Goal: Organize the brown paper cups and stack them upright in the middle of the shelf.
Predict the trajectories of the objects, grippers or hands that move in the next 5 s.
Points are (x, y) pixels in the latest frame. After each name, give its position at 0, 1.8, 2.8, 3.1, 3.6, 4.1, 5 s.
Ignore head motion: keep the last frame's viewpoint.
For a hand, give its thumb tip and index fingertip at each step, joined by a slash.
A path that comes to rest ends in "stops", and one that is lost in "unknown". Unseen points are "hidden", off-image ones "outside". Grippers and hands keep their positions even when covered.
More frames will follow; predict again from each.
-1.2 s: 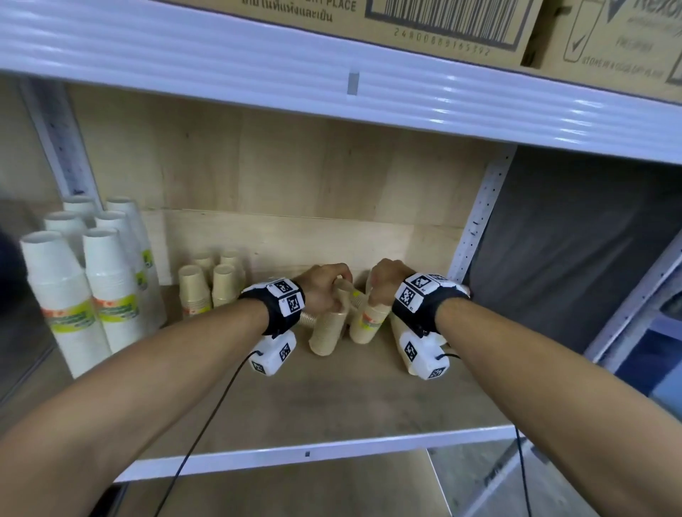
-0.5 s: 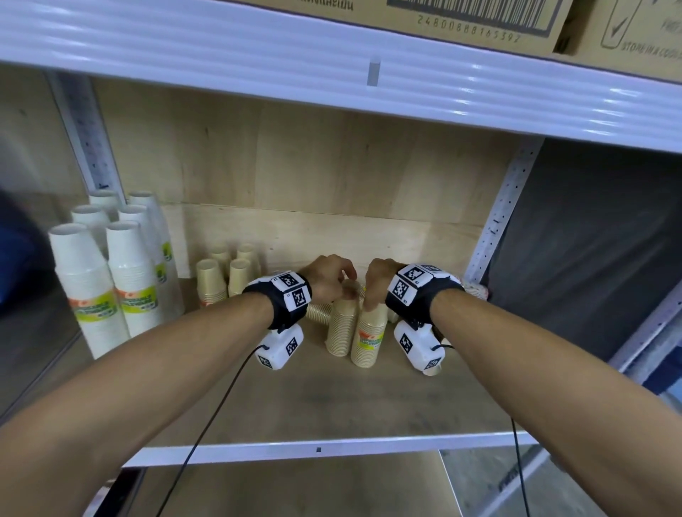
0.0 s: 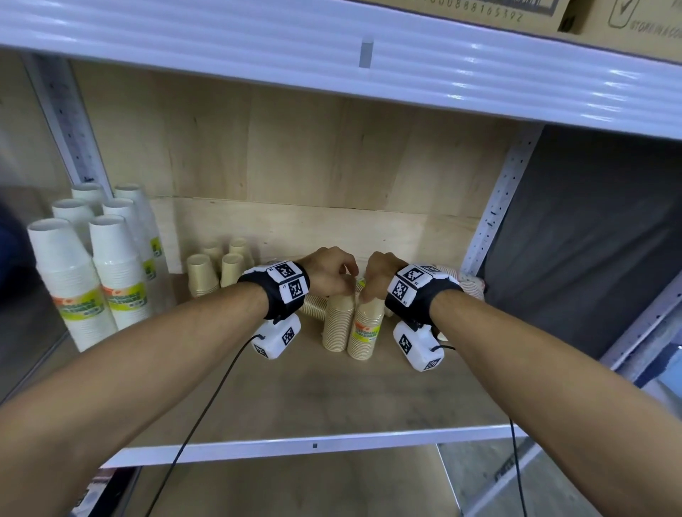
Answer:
stack of brown paper cups: (338, 321) (331, 324) (194, 321) (191, 324) (186, 280) stops
stack of brown paper cups: (365, 327) (365, 326) (231, 320) (227, 321) (229, 342) stops
stack of brown paper cups: (312, 307) (312, 307) (312, 307) (312, 307) (312, 307) (312, 307) (331, 311)
stack of brown paper cups: (421, 353) (421, 353) (421, 353) (421, 353) (421, 353) (421, 353) (406, 307)
left hand: (356, 286)/(357, 274) (336, 291)/(344, 283) (196, 293)/(202, 285) (194, 285)/(199, 277) (231, 259)/(234, 240) (308, 275)/(315, 257) (316, 298)/(314, 306)
right hand: (363, 298)/(376, 283) (359, 289)/(367, 279) (225, 293)/(231, 283) (214, 300)/(218, 286) (259, 271)/(264, 259) (366, 280)/(375, 276) (410, 341)/(426, 314)

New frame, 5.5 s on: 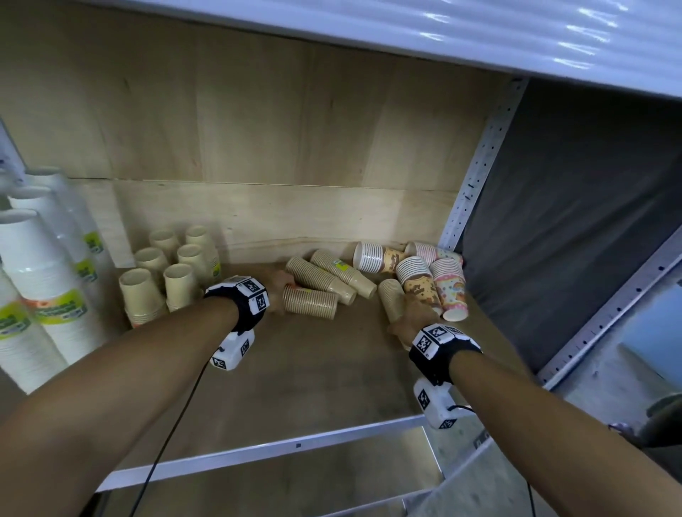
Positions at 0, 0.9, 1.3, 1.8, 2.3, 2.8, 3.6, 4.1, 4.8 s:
stack of brown paper cups: (310, 303) (304, 295) (290, 312) (287, 313) (288, 312) (289, 308) (294, 307) (295, 308) (268, 323)
stack of brown paper cups: (394, 304) (365, 305) (323, 315) (318, 314) (321, 313) (324, 313) (326, 311) (325, 313) (303, 319)
left hand: (289, 309)/(291, 296) (308, 279)/(313, 255) (299, 293)/(305, 270) (300, 275)/(307, 263) (300, 272)/(307, 260) (303, 266)/(303, 261) (306, 267)/(308, 258) (309, 267)/(310, 259) (277, 280)/(277, 270)
right hand: (392, 325)/(407, 301) (367, 278)/(374, 269) (319, 287)/(330, 271) (314, 277)/(319, 268) (314, 274)/(327, 264) (320, 269)/(328, 269) (331, 265)/(334, 261) (327, 277)/(335, 266) (303, 277)/(312, 273)

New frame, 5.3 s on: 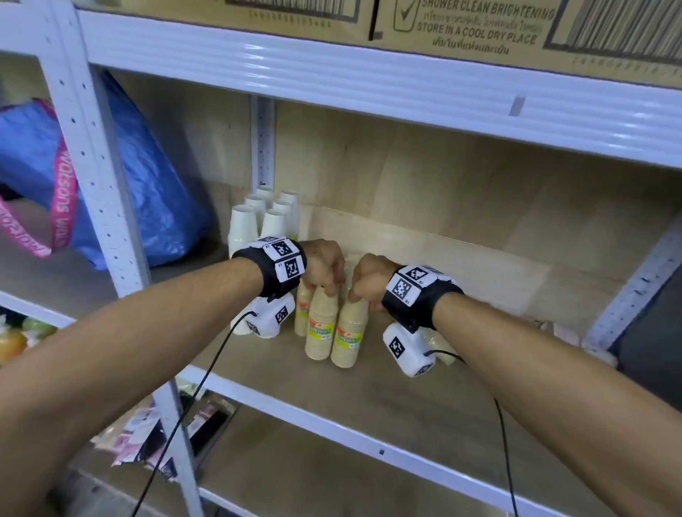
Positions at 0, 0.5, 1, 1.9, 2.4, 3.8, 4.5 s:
stack of brown paper cups: (321, 323) (291, 323) (300, 291) stops
stack of brown paper cups: (350, 332) (318, 326) (327, 297) stops
stack of brown paper cups: (451, 347) (451, 347) (451, 347) (436, 334) (438, 333) (438, 318) (436, 337)
stack of brown paper cups: (439, 348) (439, 348) (439, 348) (465, 324) (465, 314) (472, 332) (466, 348)
left hand: (332, 294)/(336, 285) (302, 293)/(303, 283) (321, 273)/(330, 261) (435, 330)/(449, 318) (433, 346)/(441, 344) (448, 317)/(453, 292) (457, 308)/(460, 299)
right hand: (350, 299)/(356, 291) (320, 297)/(326, 290) (356, 263)/(366, 260) (470, 328)/(478, 321) (464, 349)/(466, 320) (484, 312)/(472, 299) (464, 318)/(476, 314)

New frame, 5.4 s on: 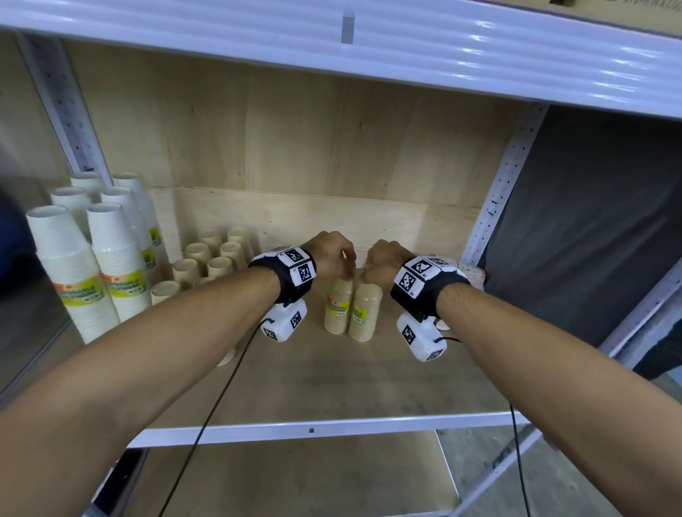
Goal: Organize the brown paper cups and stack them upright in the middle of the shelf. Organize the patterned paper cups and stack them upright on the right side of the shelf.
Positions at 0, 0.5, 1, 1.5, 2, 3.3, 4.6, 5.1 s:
stack of brown paper cups: (338, 305) (339, 304) (334, 304) (264, 333) (157, 367) (154, 336) stops
stack of brown paper cups: (364, 310) (367, 307) (362, 308) (299, 337) (209, 364) (194, 324) stops
left hand: (354, 269)/(354, 263) (353, 272)/(354, 265) (344, 279)/(352, 263) (269, 292)/(280, 278) (158, 333)/(168, 312) (250, 244)/(248, 238) (431, 304)/(454, 293) (438, 314)/(461, 299)
right hand: (365, 278)/(377, 274) (365, 272)/(380, 269) (362, 275)/(365, 273) (294, 292)/(301, 289) (197, 328)/(207, 320) (281, 259)/(285, 256) (464, 312)/(480, 302) (456, 309)/(486, 299)

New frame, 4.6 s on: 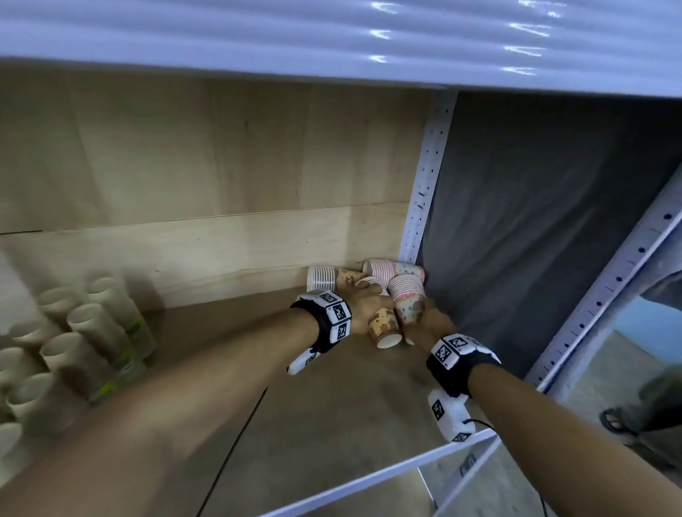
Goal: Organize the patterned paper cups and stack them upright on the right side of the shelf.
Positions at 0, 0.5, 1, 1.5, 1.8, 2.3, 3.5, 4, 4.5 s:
stack of brown patterned cups: (382, 322) (386, 323) (391, 325) (338, 322) (289, 338) (219, 361) (170, 393) (169, 392) (182, 342)
stack of pink patterned cups: (408, 298) (412, 300) (411, 298) (395, 316) (365, 321) (332, 325) (239, 360) (240, 358) (238, 332)
left hand: (367, 326)/(391, 307) (378, 333)/(401, 310) (387, 338)/(400, 310) (367, 316)/(364, 277) (324, 316)/(316, 279) (258, 327)/(253, 291) (195, 354)/(188, 323) (199, 335)/(199, 304) (297, 297)/(297, 274)
right hand: (406, 325)/(421, 309) (397, 324)/(427, 303) (408, 318)/(427, 306) (394, 299)/(402, 288) (366, 304)/(371, 292) (328, 310)/(331, 285) (226, 347)/(231, 334) (217, 336)/(231, 297) (343, 296)/(347, 278)

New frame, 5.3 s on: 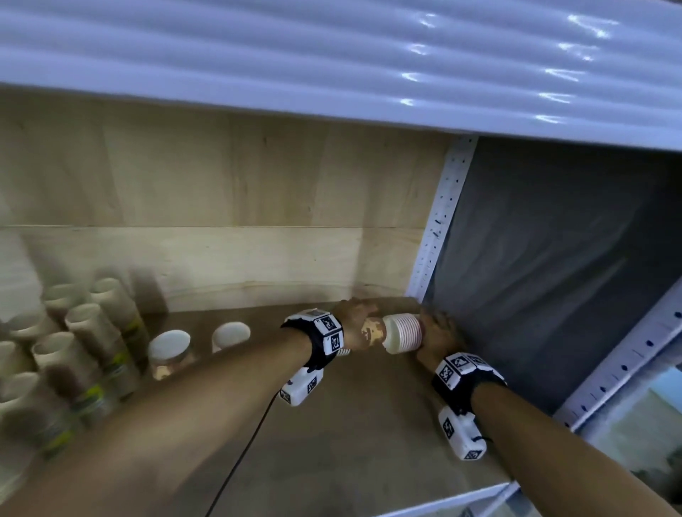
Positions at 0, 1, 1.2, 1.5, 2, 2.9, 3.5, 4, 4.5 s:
stack of brown patterned cups: (365, 333) (365, 323) (361, 326) (357, 347) (346, 395) (364, 388) (356, 275) stops
stack of pink patterned cups: (408, 333) (404, 330) (402, 330) (399, 337) (388, 380) (394, 366) (374, 292) (377, 285) (380, 282)
left hand: (367, 344)/(377, 304) (357, 346)/(358, 303) (358, 336)/(353, 295) (361, 326)/(348, 291) (352, 351)/(336, 314) (355, 323)/(352, 300) (338, 276)/(332, 265) (341, 279)/(335, 266) (344, 270)/(333, 252)
right hand: (421, 343)/(424, 305) (415, 346)/(423, 317) (414, 335)/(420, 309) (402, 327)/(409, 297) (372, 344)/(372, 310) (369, 316)/(377, 309) (357, 271)/(354, 267) stops

